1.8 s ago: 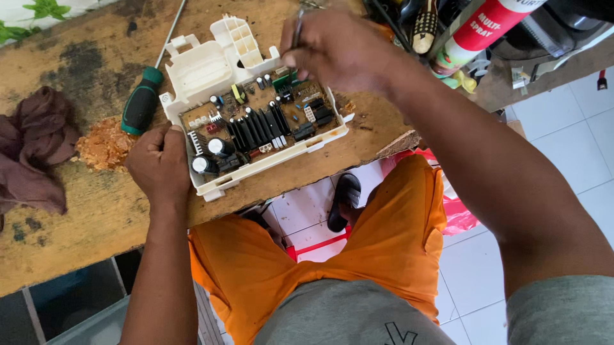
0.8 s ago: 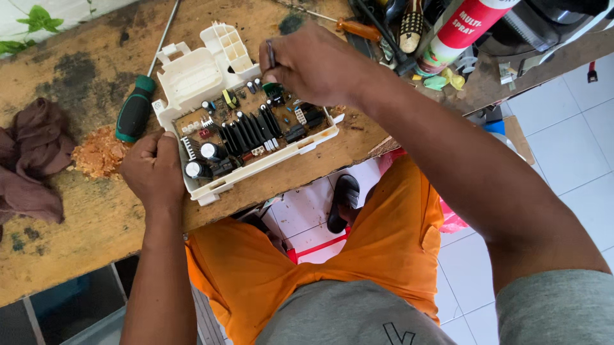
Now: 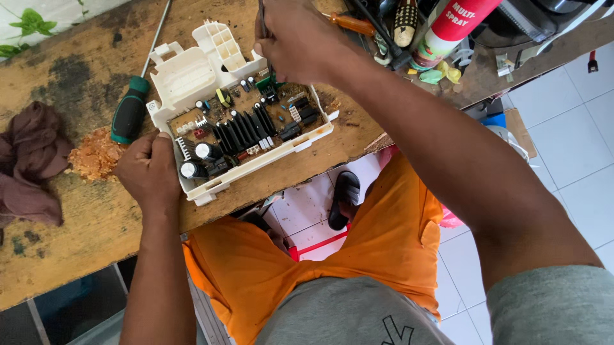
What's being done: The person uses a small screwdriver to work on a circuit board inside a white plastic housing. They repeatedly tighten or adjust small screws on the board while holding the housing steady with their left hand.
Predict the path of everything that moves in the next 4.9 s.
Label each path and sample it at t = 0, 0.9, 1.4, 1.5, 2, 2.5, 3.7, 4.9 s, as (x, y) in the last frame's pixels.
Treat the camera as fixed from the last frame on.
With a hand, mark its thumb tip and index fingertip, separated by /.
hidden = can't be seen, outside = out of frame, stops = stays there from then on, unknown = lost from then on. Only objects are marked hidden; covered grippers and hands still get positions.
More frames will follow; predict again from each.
small thin metal screwdriver: (265, 34) (283, 33) (294, 38) (296, 40) (308, 49) (315, 50) hidden hidden
right hand: (260, 44)/(267, 52) (271, 39)/(284, 52) (278, 47)/(284, 52) (283, 43)/(288, 49) (292, 53)/(293, 59) (301, 49)/(305, 56) (320, 65)/(329, 72) (279, 81)/(313, 76)

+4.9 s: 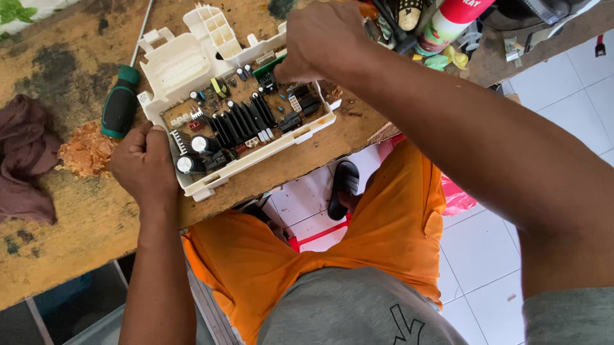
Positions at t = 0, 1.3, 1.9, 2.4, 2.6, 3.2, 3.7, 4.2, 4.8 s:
small thin metal screwdriver: hidden hidden hidden (159, 70) (274, 56) hidden hidden hidden hidden
left hand: (154, 131)/(149, 160) (153, 137)/(150, 157) (158, 125)/(146, 162) (155, 126)/(164, 150) (157, 131)/(162, 152) (155, 130)/(151, 162) stops
right hand: (277, 69)/(312, 63) (272, 79)/(325, 67) (85, 98)/(97, 97) (226, 50)/(211, 67) (294, 36)/(299, 51) (320, 55)/(309, 66) (316, 70)/(302, 71) (285, 65)/(292, 55) (297, 65)/(299, 61)

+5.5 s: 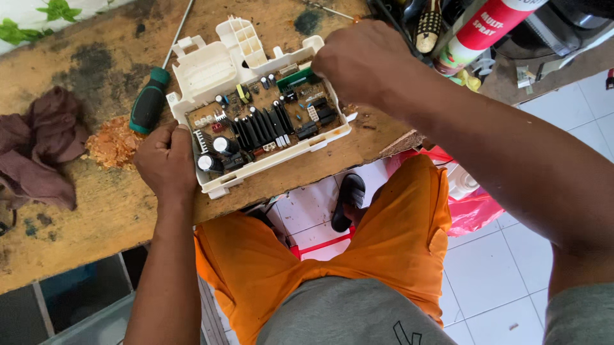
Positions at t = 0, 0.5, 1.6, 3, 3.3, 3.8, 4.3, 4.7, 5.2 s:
right hand: (348, 76)/(338, 74) (342, 66)/(328, 77) (327, 73)/(338, 78) (337, 75)/(326, 78) (325, 72)/(322, 84) (335, 75)/(334, 83) (327, 72)/(319, 77) (328, 72)/(327, 85) (315, 76)/(311, 82)

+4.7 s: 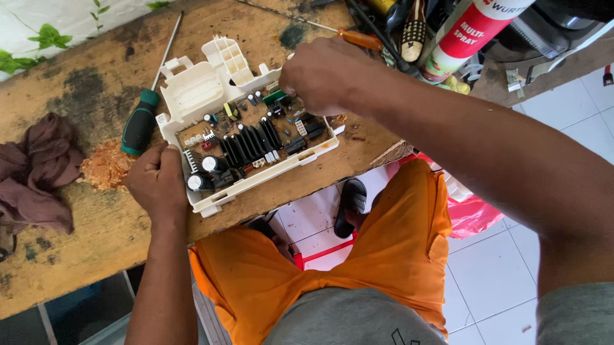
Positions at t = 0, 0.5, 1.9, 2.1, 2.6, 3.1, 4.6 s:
small thin metal screwdriver: hidden hidden (297, 90) (299, 90) (300, 93) (317, 103) (321, 127)
left hand: (168, 150)/(167, 177) (170, 148)/(164, 180) (171, 147)/(171, 173) (170, 148)/(166, 179) (172, 147)/(166, 180) (172, 149)/(171, 172) (175, 149)/(178, 142)
right hand: (313, 87)/(312, 99) (300, 92)/(296, 97) (329, 88)/(304, 86) (334, 84)/(313, 83) (327, 93)/(327, 96) (333, 102)/(331, 113) (312, 137)/(307, 127)

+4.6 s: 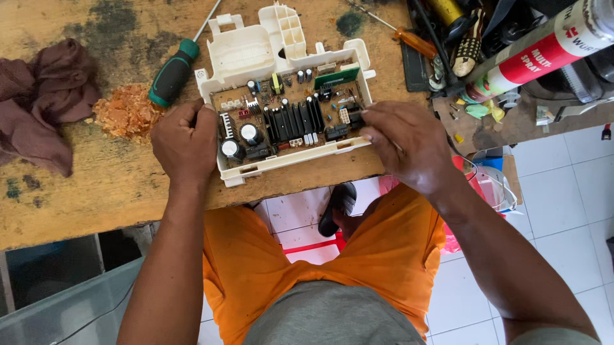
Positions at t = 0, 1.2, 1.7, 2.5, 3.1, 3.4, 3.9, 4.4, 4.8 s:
small thin metal screwdriver: (376, 121) (370, 118) (367, 133) (359, 132) (363, 124) (362, 119) (363, 121) (366, 116) (369, 109)
left hand: (204, 111)/(206, 104) (204, 113)/(209, 106) (206, 109)/(208, 106) (207, 109)/(210, 107) (209, 111)/(212, 112) (212, 118)/(214, 123) (205, 112)/(211, 107) (205, 114)/(208, 108) (207, 110)/(214, 112)
right hand: (365, 129)/(361, 118) (363, 121)/(361, 113) (354, 136)/(353, 124) (340, 139)/(342, 128) (358, 138)/(351, 122) (355, 135)/(348, 121) (358, 136)/(352, 124) (359, 123)/(353, 117) (362, 116)/(355, 114)

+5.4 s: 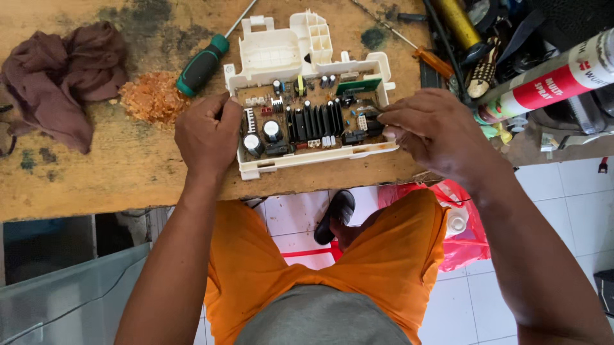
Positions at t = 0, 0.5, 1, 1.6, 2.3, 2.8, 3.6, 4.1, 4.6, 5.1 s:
small thin metal screwdriver: (393, 122) (396, 126) (402, 127) (390, 132) (383, 126) (383, 123) (400, 131) (376, 132) (377, 128) (367, 140)
left hand: (231, 104)/(234, 103) (228, 102)/(234, 100) (233, 105)/(235, 107) (231, 107)/(231, 126) (231, 103)/(234, 98) (231, 107)/(224, 129) (231, 109)/(225, 129) (231, 109)/(228, 128) (230, 108)/(221, 130) (228, 109)/(219, 131)
right hand: (385, 131)/(382, 123) (385, 135)/(383, 127) (393, 134)/(386, 129) (397, 144)/(380, 131) (385, 131)/(380, 125) (398, 140)/(378, 128) (392, 143)/(387, 137) (381, 139)/(368, 136) (379, 132)/(370, 133) (370, 141)/(357, 140)

